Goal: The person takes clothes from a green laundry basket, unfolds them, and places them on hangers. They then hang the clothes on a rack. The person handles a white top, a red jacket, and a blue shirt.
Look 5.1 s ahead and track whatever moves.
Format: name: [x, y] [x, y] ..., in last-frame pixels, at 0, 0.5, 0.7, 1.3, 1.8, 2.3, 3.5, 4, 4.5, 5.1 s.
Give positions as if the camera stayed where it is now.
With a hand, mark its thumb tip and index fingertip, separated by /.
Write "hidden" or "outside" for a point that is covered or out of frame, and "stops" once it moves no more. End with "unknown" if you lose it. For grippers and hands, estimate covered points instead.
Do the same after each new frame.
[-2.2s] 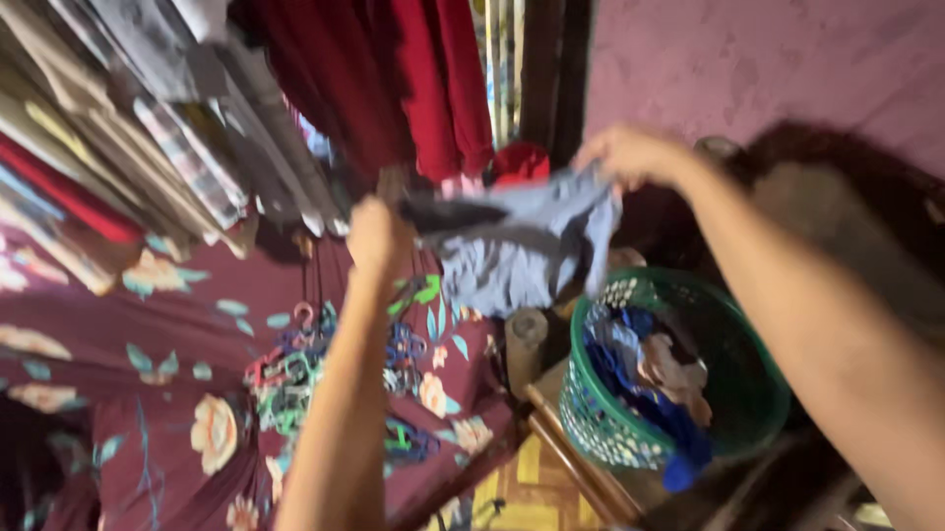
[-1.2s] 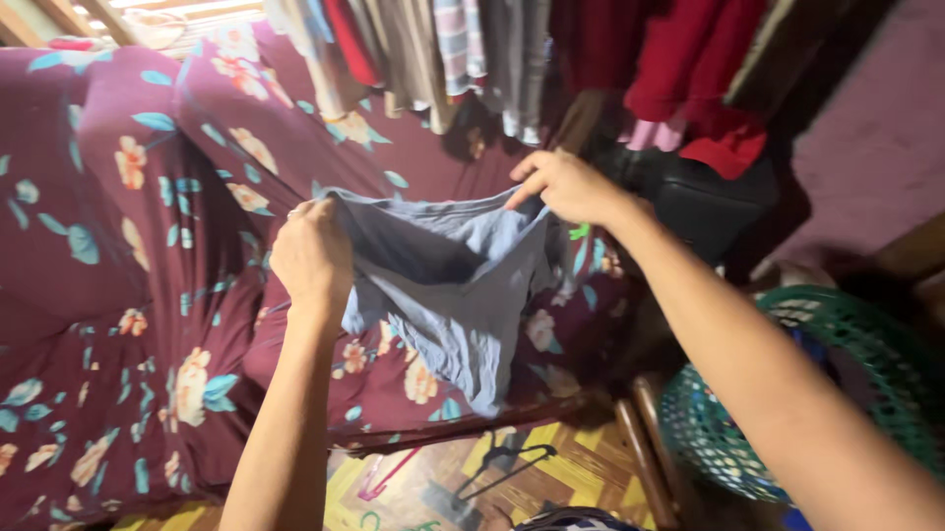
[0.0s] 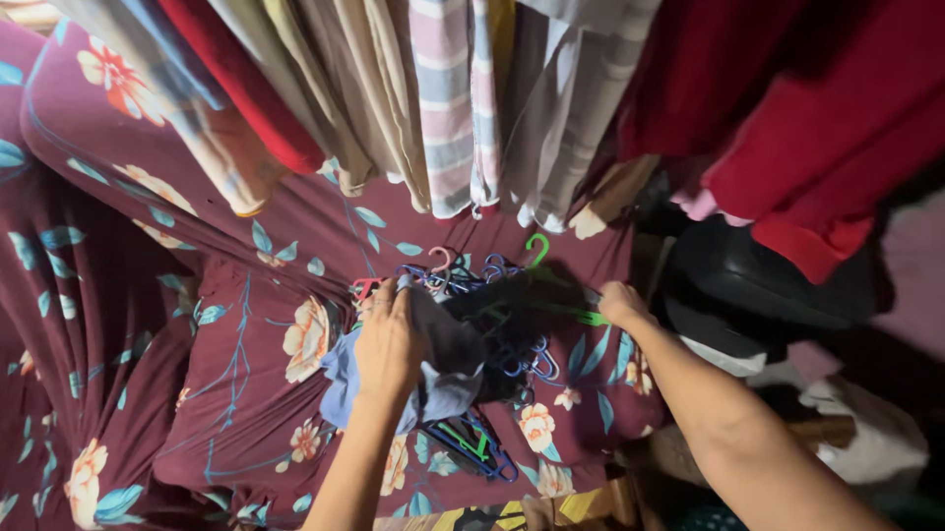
gray-blue T-shirt: [436, 369] [453, 355] [440, 359] [363, 403] [318, 448] [280, 434] [308, 425] [412, 347] [471, 303] [473, 186]
bright green plastic hanger: [546, 283] [550, 278] [561, 258] [438, 334] [320, 341] [259, 339] [197, 311] [354, 150] [376, 39] outside
left hand: [412, 324]/[405, 286] [444, 289]/[442, 259] [406, 304]/[404, 268] [270, 369]/[273, 330] [216, 398]/[209, 392] [76, 461]/[42, 463] [74, 409]/[40, 407] [88, 293]/[99, 258] [96, 148]/[17, 28] unknown
right hand: [605, 302]/[602, 297] [605, 292]/[604, 288] [623, 245]/[620, 239] [596, 342]/[587, 325] [491, 353]/[491, 330] [426, 333]/[416, 316] [366, 262]/[295, 220] [557, 129]/[547, 44] [660, 38]/outside outside

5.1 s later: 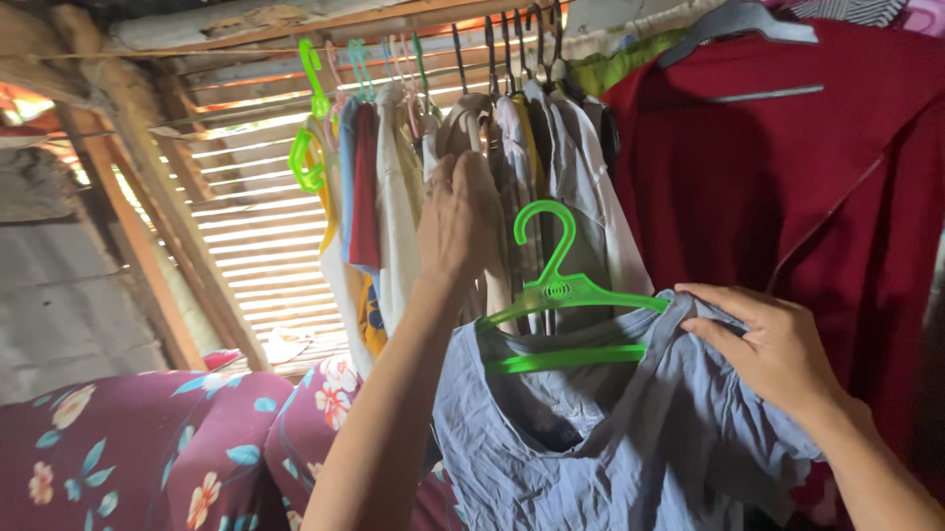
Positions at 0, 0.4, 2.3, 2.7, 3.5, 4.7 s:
gray-blue T-shirt: [605, 465] [614, 475] [577, 245] [587, 272] [494, 266] hidden
bright green plastic hanger: [561, 307] [543, 319] hidden [509, 117] hidden hidden
left hand: [483, 191]/[470, 156] [492, 162]/[457, 146] [551, 345]/[545, 328] [542, 383]/[538, 383] outside/[602, 519] outside
right hand: [687, 323]/[683, 283] [666, 327]/[659, 290] unknown

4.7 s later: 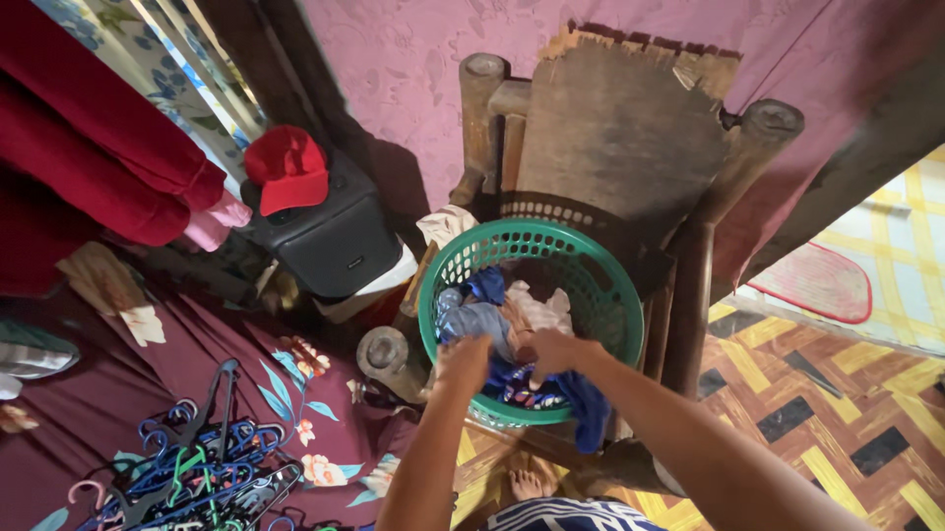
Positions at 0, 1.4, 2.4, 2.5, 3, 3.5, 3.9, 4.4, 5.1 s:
royal blue shirt: [569, 395] [485, 318] [505, 297] [497, 292] [497, 297] [496, 295] [509, 303] [510, 329] [468, 306]
left hand: [483, 350]/[485, 340] [440, 250]/[460, 243] [451, 283]/[442, 265] [445, 260]/[446, 248] [460, 264]/[457, 250] [465, 265]/[462, 256] [474, 260]/[483, 251] [459, 258]/[494, 260] [466, 281]/[459, 263]
right hand: [537, 376]/[526, 356] [504, 275]/[505, 262] [552, 239]/[543, 227] [534, 257]/[531, 238] [525, 261]/[516, 233] [520, 258]/[511, 242] [522, 275]/[518, 269] [525, 246]/[505, 257] [528, 193]/[524, 199]

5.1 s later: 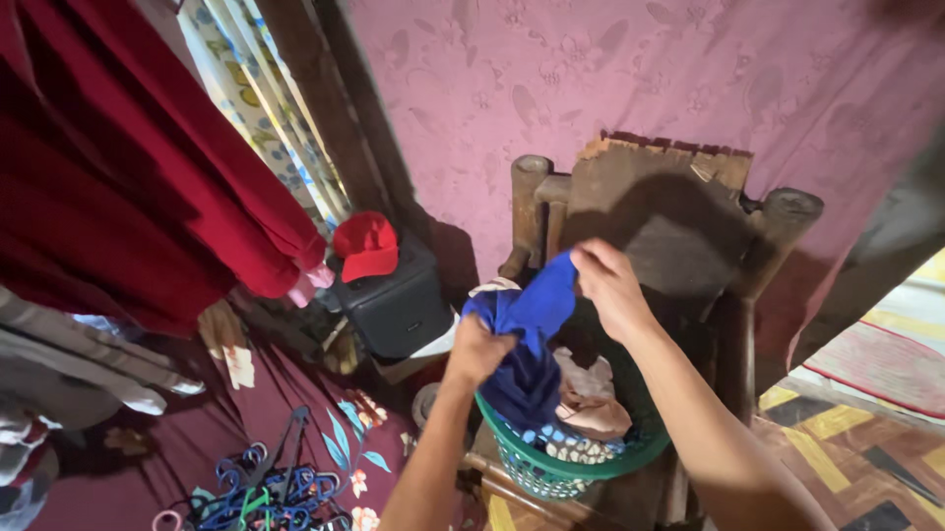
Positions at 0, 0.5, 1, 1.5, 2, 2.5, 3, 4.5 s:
royal blue shirt: [524, 339] [539, 303] [541, 341] [523, 340] [517, 351] [504, 363] [500, 349] [462, 377]
left hand: [516, 330]/[510, 314] [433, 342]/[430, 334] [502, 319]/[488, 302] [489, 326]/[493, 316] [468, 308]/[496, 302] [504, 333]/[509, 324] [467, 318]/[458, 305] [418, 348]/[421, 356]
right hand: [572, 255]/[568, 260] [660, 191]/[660, 193] [551, 300]/[538, 282] [536, 298]/[526, 291] [531, 306]/[523, 293] [511, 318]/[502, 314] [538, 269]/[554, 264] [401, 287]/[386, 275]

